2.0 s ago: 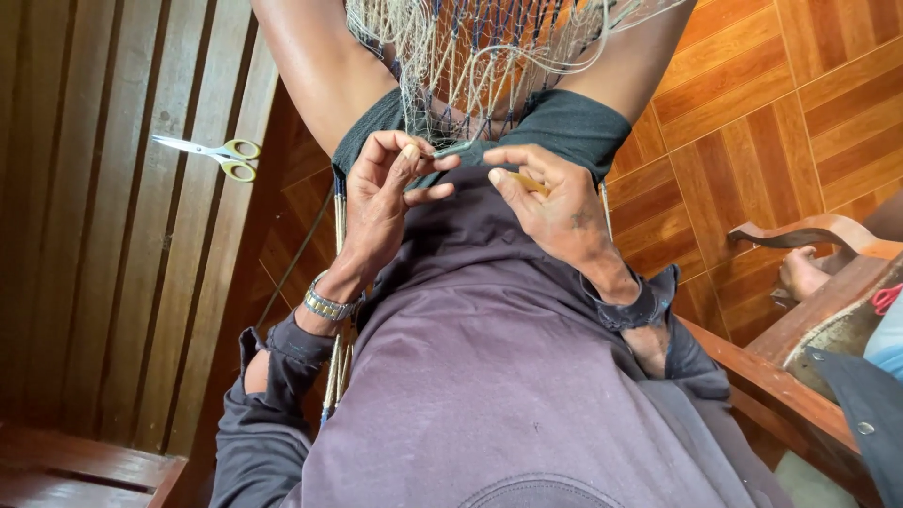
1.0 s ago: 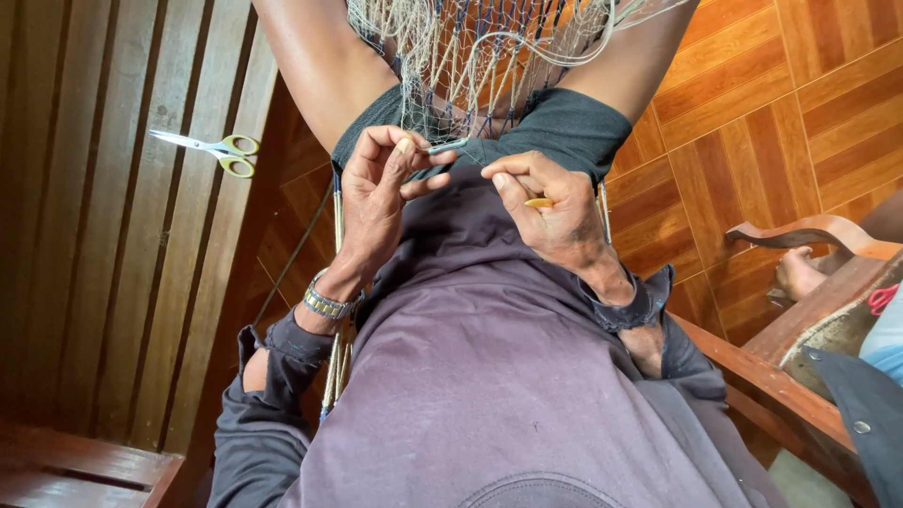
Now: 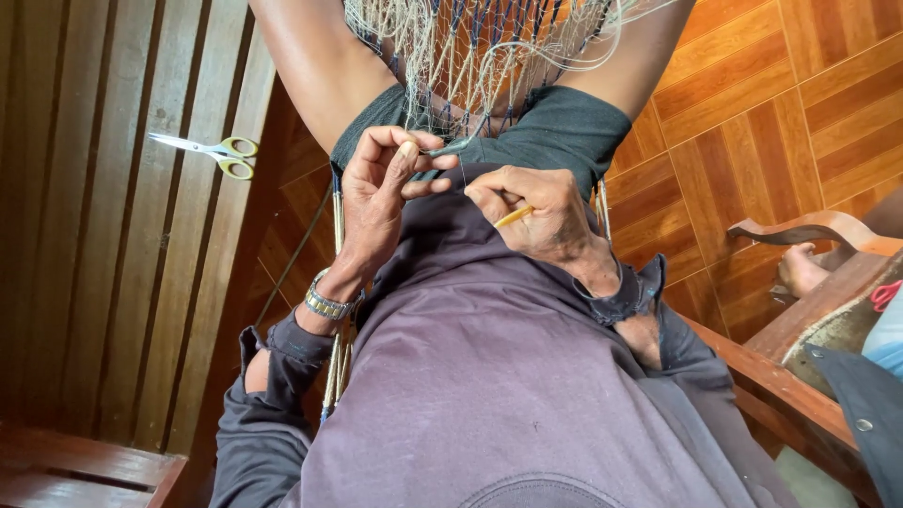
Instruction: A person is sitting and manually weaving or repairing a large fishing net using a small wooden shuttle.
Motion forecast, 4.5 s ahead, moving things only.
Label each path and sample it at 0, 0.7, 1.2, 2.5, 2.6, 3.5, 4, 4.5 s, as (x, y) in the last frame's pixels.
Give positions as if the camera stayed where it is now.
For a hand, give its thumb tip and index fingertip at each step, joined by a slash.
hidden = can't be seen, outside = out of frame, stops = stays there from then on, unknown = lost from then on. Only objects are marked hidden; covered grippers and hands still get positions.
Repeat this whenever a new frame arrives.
small wooden shuttle: (521, 213) (502, 190) (499, 201) (479, 213) (473, 215) (469, 280) (470, 297) (458, 298)
pale nylon fishing net: (449, 56) (443, 58) (442, 58) (433, 51) (433, 52) (435, 53) (433, 50) (428, 41)
left hand: (408, 144)/(411, 143) (410, 151)/(413, 149) (413, 146)/(418, 145) (405, 134)/(410, 129) (410, 137)/(415, 133) (411, 135)/(416, 129) (403, 133)/(408, 125) (394, 124)/(395, 116)
right hand: (474, 185)/(469, 192) (460, 161)/(455, 145) (457, 180)/(457, 180) (441, 178)/(425, 169) (444, 179)/(426, 170) (434, 238)/(409, 240) (444, 255)/(419, 259) (437, 257)/(410, 263)

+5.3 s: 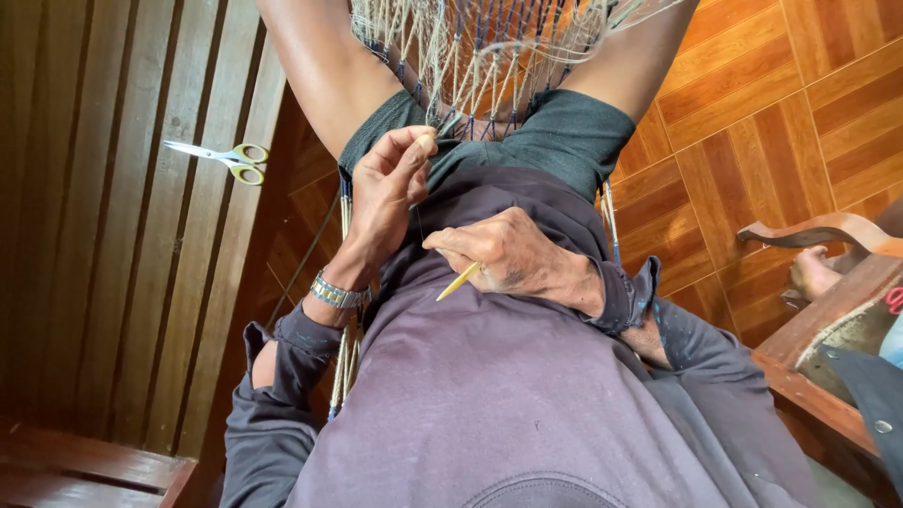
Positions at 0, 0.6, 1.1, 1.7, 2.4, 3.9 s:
small wooden shuttle: (464, 277) (482, 253) (473, 142) (458, 128) (471, 130) (466, 231)
left hand: (429, 139)/(431, 136) (427, 130)/(429, 128) (423, 135)/(425, 129) (421, 135)/(425, 135) (433, 149)/(433, 151) (444, 148)/(449, 146)
right hand: (444, 242)/(426, 246) (444, 244)/(427, 207) (502, 150)/(473, 133) (491, 128)/(472, 123) (490, 120)/(465, 127) (458, 265)/(433, 250)

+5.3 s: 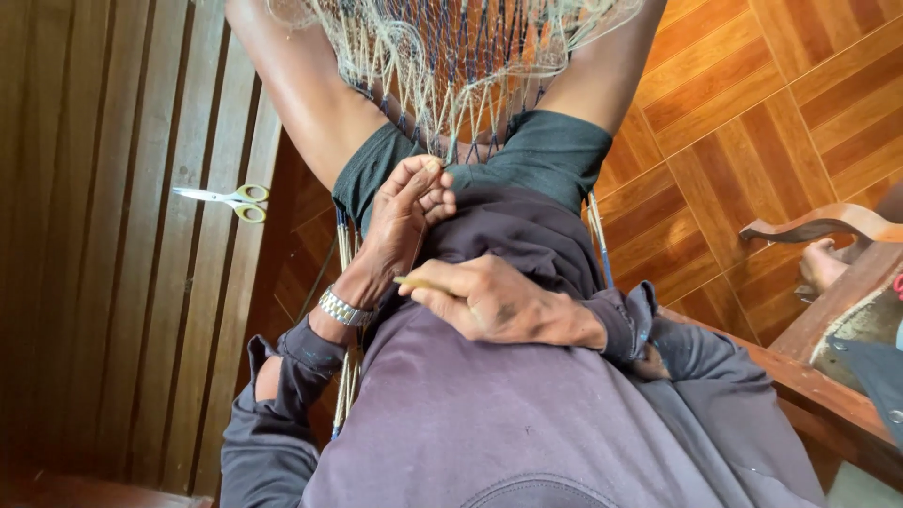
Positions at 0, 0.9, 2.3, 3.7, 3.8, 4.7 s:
small wooden shuttle: (427, 286) (406, 319) (434, 199) (667, 155) (679, 145) (864, 84)
pale nylon fishing net: (444, 56) (425, 28) (450, 8) outside outside outside
left hand: (435, 167)/(439, 166) (409, 137)/(413, 134) (371, 117)/(369, 119) (306, 46)/(346, 26) (297, 74)/(336, 55) (296, 79)/(316, 73)
right hand: (412, 291)/(399, 289) (410, 325)/(404, 317) (420, 244)/(421, 211) (690, 106)/(669, 100) (708, 94)/(690, 88) outside

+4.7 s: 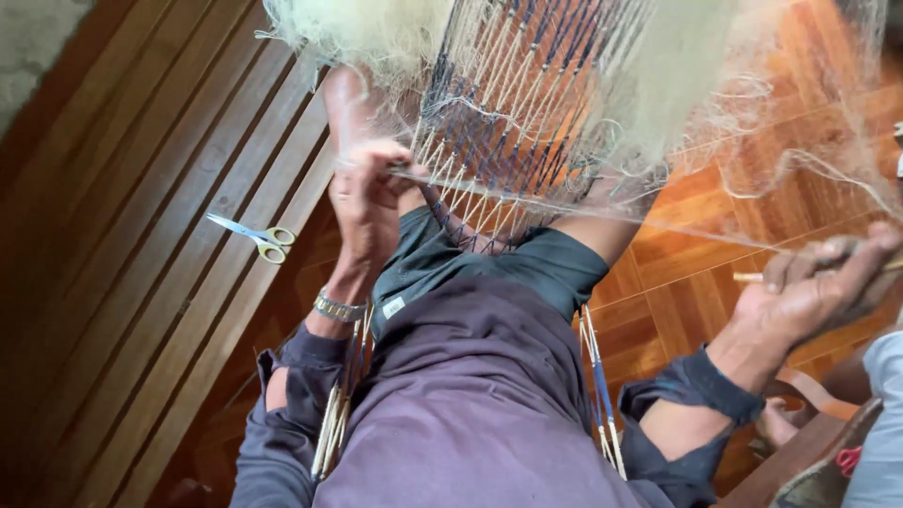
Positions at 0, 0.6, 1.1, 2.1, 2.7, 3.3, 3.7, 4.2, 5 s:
yellow-handled scissors: (257, 236) (257, 236) (257, 236) (257, 236) (257, 236) (249, 237) (267, 234) (291, 263) (462, 260)
small wooden shuttle: (811, 274) (697, 201) (735, 191) (418, 330) (296, 283) (225, 261) (284, 249) (329, 255) (343, 268)
pale nylon fishing net: (600, 85) (605, 82) (576, 81) (605, 110) stops
left hand: (379, 157)/(395, 156) (292, 170)/(279, 157) (291, 177)/(282, 163) (392, 222)/(443, 219) (325, 274)/(334, 313) (250, 250)/(283, 280) (300, 246)/(325, 241) (354, 252)/(360, 248) (368, 267)/(372, 264)
right hand: (888, 239)/(865, 232) (728, 159)/(715, 161) (766, 153)/(757, 153) (419, 332)/(404, 325) (406, 333)/(392, 304) (290, 269)/(279, 249) (311, 215)/(283, 207) (322, 263)/(313, 259) (483, 272)/(465, 267)

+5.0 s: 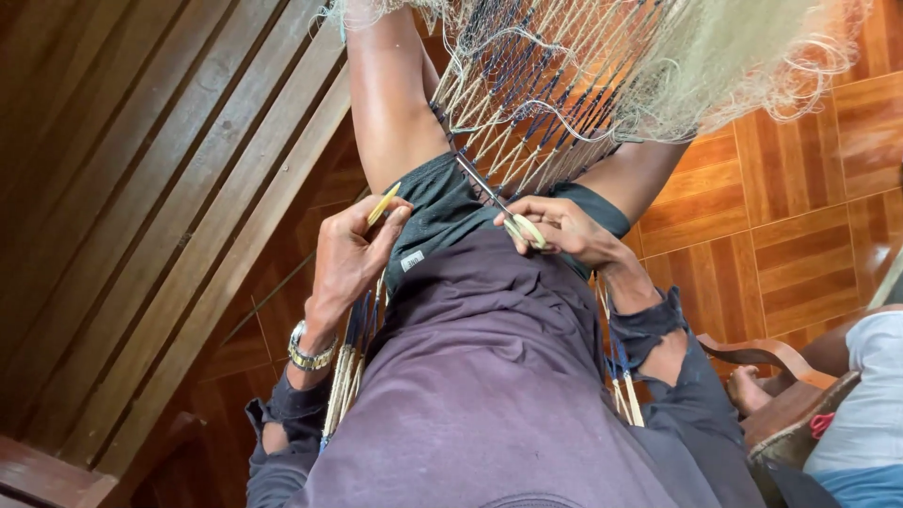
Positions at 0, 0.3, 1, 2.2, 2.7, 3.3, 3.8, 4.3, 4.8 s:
yellow-handled scissors: (504, 210) (493, 199) (491, 191) (452, 224) (515, 219) (531, 217) (541, 227) (542, 216) (646, 202)
small wooden shuttle: (380, 209) (383, 216) (387, 221) (356, 159) (431, 92) (419, 130) (418, 183) (436, 193) (437, 193)
pale nylon fishing net: (698, 63) (698, 63) (698, 63) (698, 63) (691, 62) (689, 69) (654, 90) (653, 96) (654, 99)
left hand: (407, 209)/(412, 207) (411, 218)/(417, 217) (412, 224)/(417, 225) (394, 155)/(397, 139) (462, 97)/(463, 100) (466, 134)/(456, 130) (459, 191)/(464, 188) (471, 205)/(478, 200) (475, 202)/(475, 202)
right hand: (523, 225)/(501, 219) (509, 212)/(489, 207) (505, 204)/(485, 196) (464, 251)/(450, 218) (518, 253)/(515, 221) (525, 251)/(527, 212) (523, 257)/(536, 220) (524, 223)/(552, 193) (594, 203)/(630, 198)

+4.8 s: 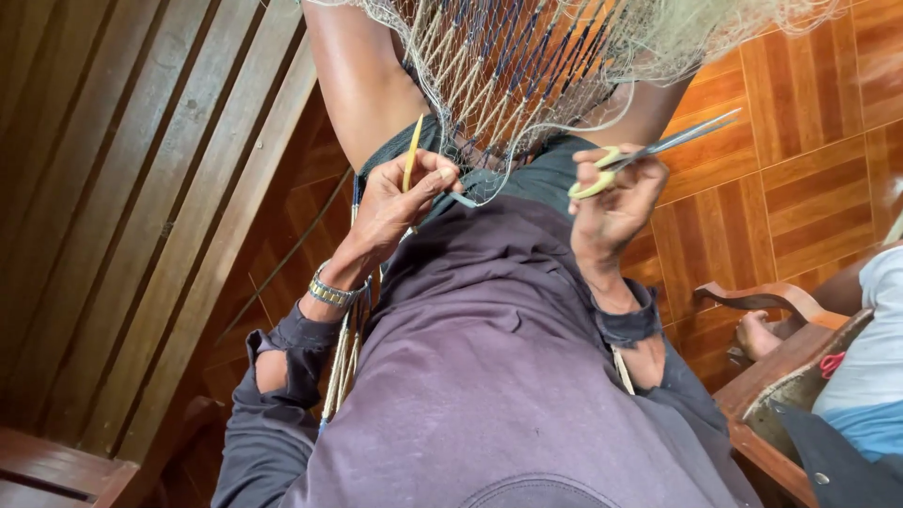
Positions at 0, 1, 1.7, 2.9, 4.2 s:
yellow-handled scissors: (635, 155) (526, 132) (528, 143) (517, 229) (327, 251)
small wooden shuttle: (411, 164) (422, 165) (427, 168) (421, 162) (416, 109)
pale nylon fishing net: (635, 35) (631, 44) (631, 46) (615, 68) (644, 11)
left hand: (452, 170)/(453, 170) (470, 181)/(468, 172) (475, 182)/(475, 176) (462, 173)/(460, 175) (461, 114)/(455, 111)
right hand: (581, 161)/(619, 151) (487, 173)/(510, 142) (494, 177)/(513, 152) (519, 262)/(508, 240) (380, 265)/(357, 229)

